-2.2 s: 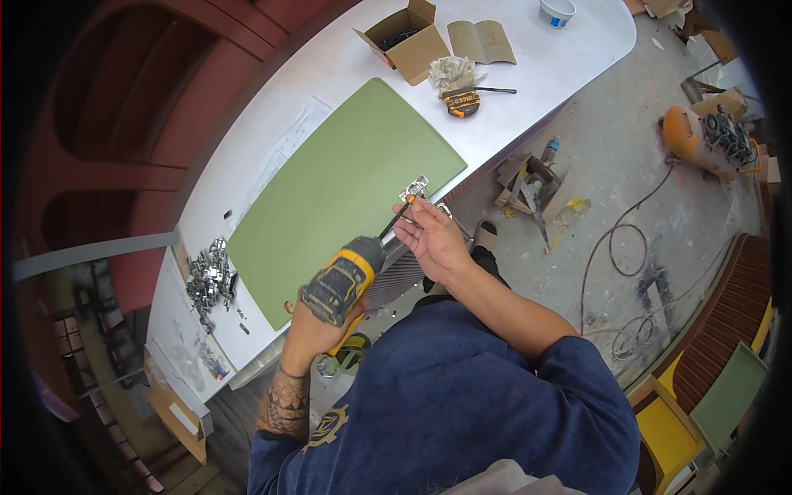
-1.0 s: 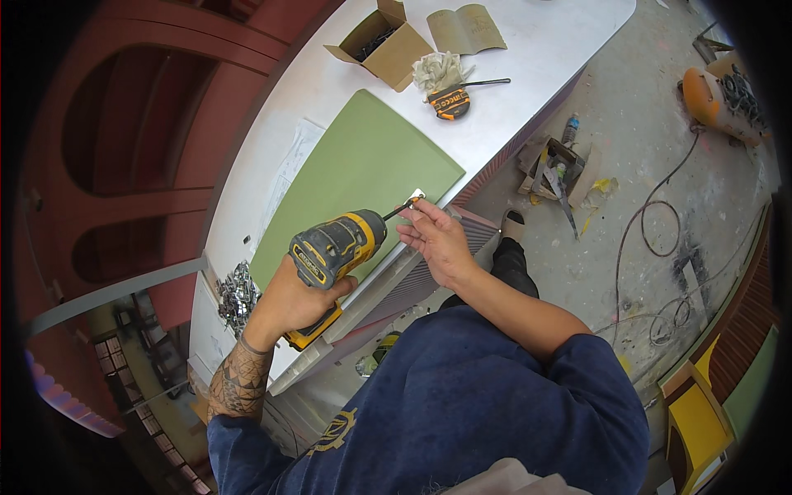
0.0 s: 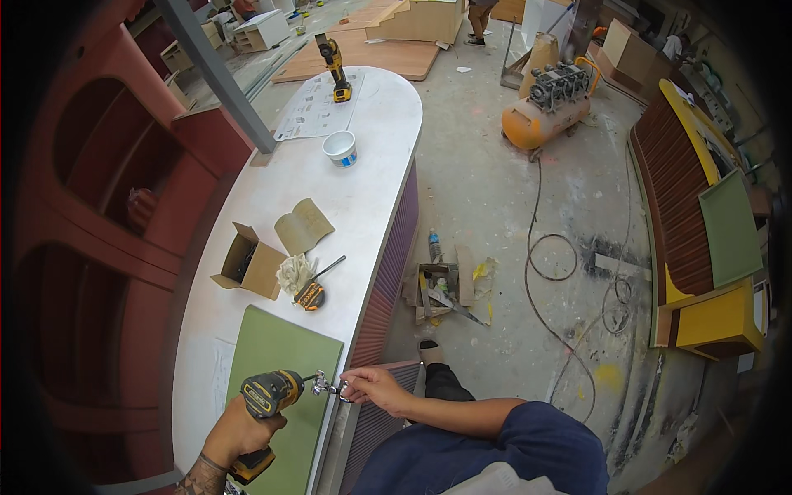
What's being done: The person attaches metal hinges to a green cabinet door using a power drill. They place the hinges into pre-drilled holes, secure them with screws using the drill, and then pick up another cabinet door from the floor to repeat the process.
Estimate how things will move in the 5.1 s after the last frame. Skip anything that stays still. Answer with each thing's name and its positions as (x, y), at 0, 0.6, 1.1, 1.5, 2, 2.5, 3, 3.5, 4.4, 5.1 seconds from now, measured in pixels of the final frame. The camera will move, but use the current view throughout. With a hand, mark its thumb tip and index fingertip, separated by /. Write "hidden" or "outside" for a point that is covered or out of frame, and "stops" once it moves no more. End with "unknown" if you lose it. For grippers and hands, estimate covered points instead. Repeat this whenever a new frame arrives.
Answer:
yellow and black cordless drill: (269, 397) (261, 426) outside outside (222, 492) stops
left hand: (278, 422)/(274, 414) (287, 436)/(283, 430) (248, 483)/(232, 475) (234, 465)/(235, 461) (229, 461)/(218, 454) (232, 465)/(221, 458) (232, 475)/(243, 474) (232, 475)/(234, 471) outside outside
right hand: (350, 375)/(340, 376) (335, 391)/(327, 368) (342, 388)/(327, 362) (346, 373)/(323, 346) (347, 380)/(328, 350) (346, 384)/(331, 360) (343, 390)/(329, 369) (341, 391)/(328, 370) (437, 419)/(448, 398) (435, 417)/(442, 407)

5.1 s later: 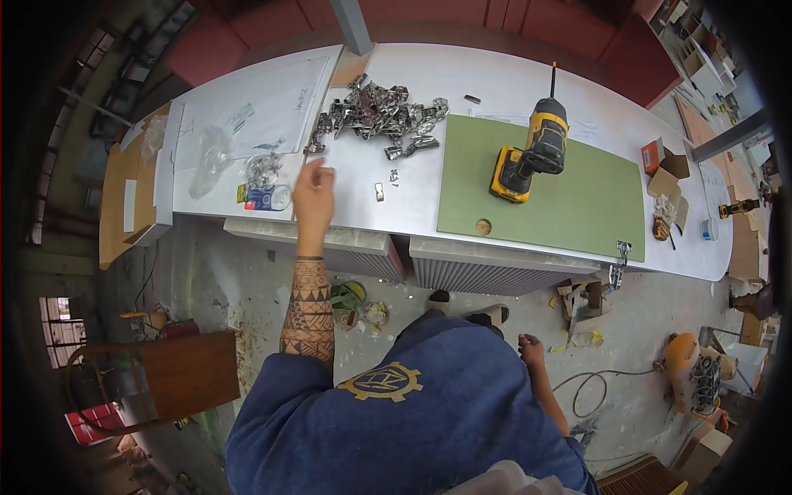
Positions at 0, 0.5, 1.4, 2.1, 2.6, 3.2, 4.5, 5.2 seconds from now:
yellow and black cordless drill: (540, 146) (540, 146) (540, 146) (540, 146) (538, 142) (515, 165) (481, 279) (470, 280)
left hand: (331, 167)/(324, 156) (385, 172)/(395, 164) (402, 169)/(408, 164) (460, 213)/(465, 203) (530, 168)/(525, 147) (518, 178)/(528, 150) (472, 292)/(467, 286) (464, 294)/(465, 287)
right hand: (519, 332)/(521, 334) (508, 321)/(515, 320) (500, 278)/(496, 274) (497, 254)/(488, 253) (525, 281)/(523, 275) (553, 294)/(551, 284) (597, 301)/(596, 292) (588, 292)/(585, 282)

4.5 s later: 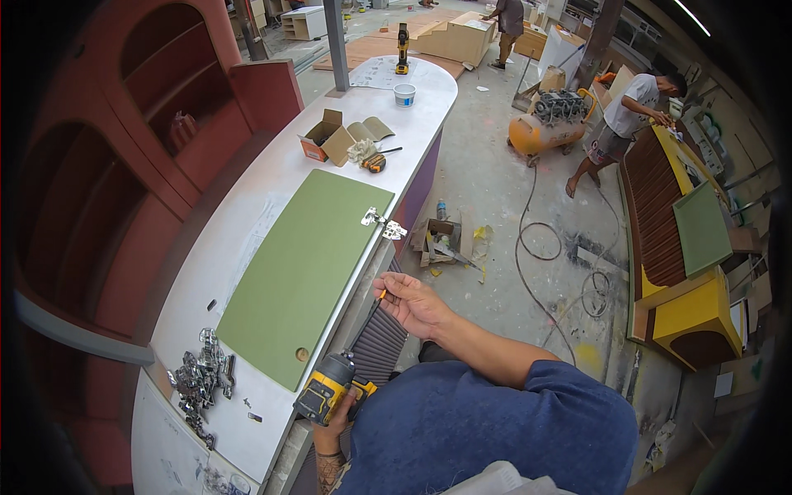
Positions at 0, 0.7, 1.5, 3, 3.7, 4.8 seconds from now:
yellow and black cordless drill: (327, 389) (329, 395) (323, 398) (268, 456) outside (269, 490)
small silver screw: (386, 290) (376, 295) (358, 291) (209, 343) hidden hidden
left hand: (353, 387)/(348, 388) (355, 392)/(351, 388) (347, 390)/(348, 390) (280, 438)/(267, 429) (316, 494)/(307, 490) (276, 473)/(260, 461)
right hand: (391, 275)/(385, 273) (380, 284)/(371, 283) (364, 281)/(358, 283) (312, 330)/(306, 330) (239, 375)/(224, 364) (264, 356)/(271, 350)

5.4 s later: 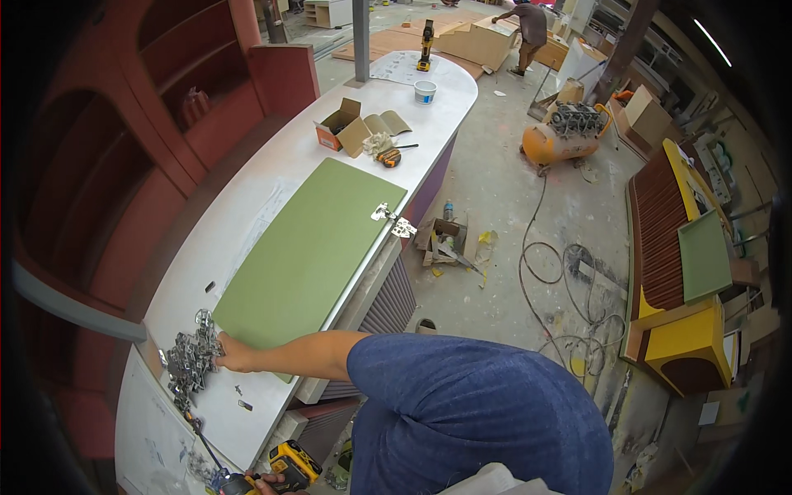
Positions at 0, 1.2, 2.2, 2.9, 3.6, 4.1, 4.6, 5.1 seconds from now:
yellow and black cordless drill: (254, 483) (211, 466) (209, 459) stops
metal cabinet hinge: hidden (329, 350) (311, 360) (307, 349) (313, 356) (314, 354) (313, 360) (311, 367)
left hand: (247, 472)/(235, 462) (205, 446)/(196, 443) (290, 357)/(278, 344) (287, 339)/(286, 339) (296, 343)/(293, 345) (297, 343)/(294, 340) (297, 349)/(295, 345) (295, 353)/(293, 348)
right hand: (215, 355)/(219, 339) (337, 349)/(341, 346) (311, 355)/(315, 366) (302, 345)/(319, 361) (307, 350)/(324, 367) (307, 347)/(325, 363) (303, 352)/(328, 368) (302, 360)/(319, 372)

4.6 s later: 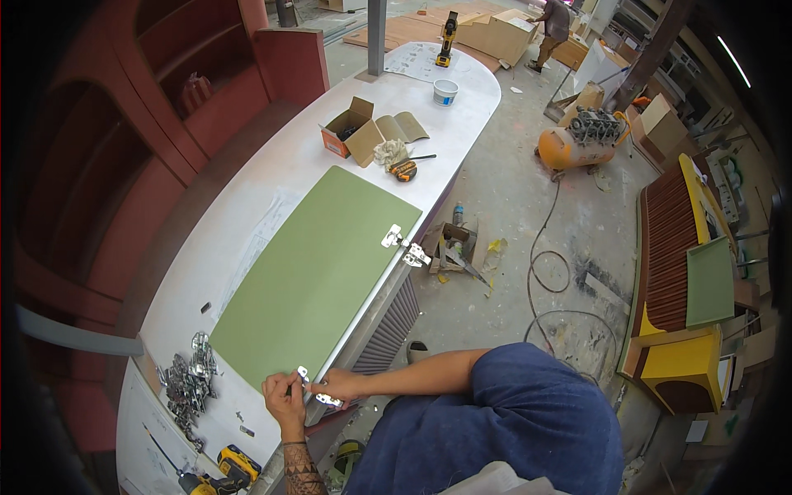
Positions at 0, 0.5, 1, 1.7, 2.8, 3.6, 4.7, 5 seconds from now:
yellow and black cordless drill: (210, 483) (210, 483) (210, 483) (210, 483) outside (260, 476) (251, 456) (250, 436)
left hand: (298, 377)/(295, 374) (295, 380)/(294, 376) (297, 374)/(294, 367) (276, 487)/(263, 492) (231, 488)/(214, 474) (280, 475)/(274, 471) (273, 459)/(262, 450) (266, 446)/(257, 432)
right hand: (304, 383)/(330, 395) (303, 388)/(320, 395) (306, 379)/(323, 391) (315, 368)/(329, 375) (318, 379)/(333, 386) (318, 386)/(333, 390) stops

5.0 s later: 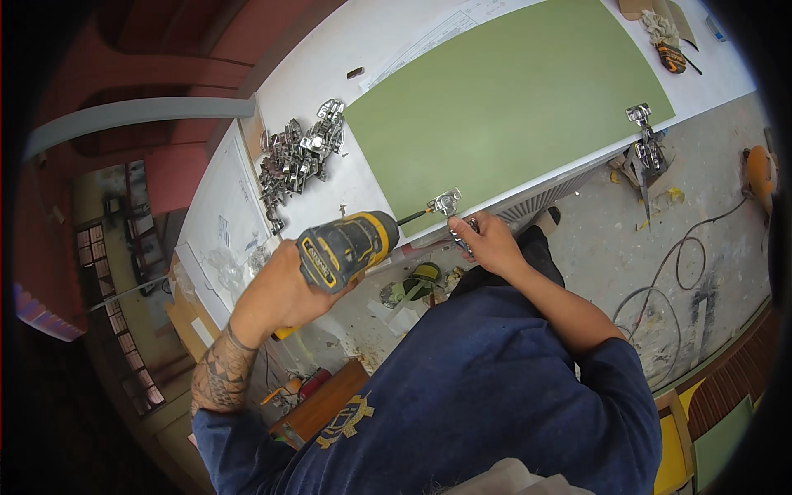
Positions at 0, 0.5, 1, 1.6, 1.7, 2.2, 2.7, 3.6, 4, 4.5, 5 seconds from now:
yellow and black cordless drill: (344, 251) (353, 244) (355, 244) (341, 261) (321, 286) (322, 337) (336, 328) (389, 334) (379, 337) (392, 321) (385, 312)
small silver screw: hidden hidden hidden hidden hidden hidden hidden hidden (372, 140) (419, 196) (451, 206)
left hand: (359, 277)/(356, 252) (364, 273)/(367, 248) (369, 268)/(369, 246) (363, 282)/(356, 266) (347, 297)/(341, 283) (340, 330)/(335, 319) (355, 322)/(350, 311) (402, 333)/(394, 325) (395, 334)/(387, 328) (409, 323)/(403, 313) (409, 318)/(403, 310)
right hand: (452, 218)/(464, 229) (452, 218)/(463, 226) (451, 217)/(464, 227) (462, 212)/(473, 217) (471, 216)/(487, 209) (358, 200)/(355, 191) (356, 186)/(355, 179) (358, 128)/(359, 121) (366, 139)/(367, 130) (419, 182)/(413, 183) (458, 198)/(448, 199)

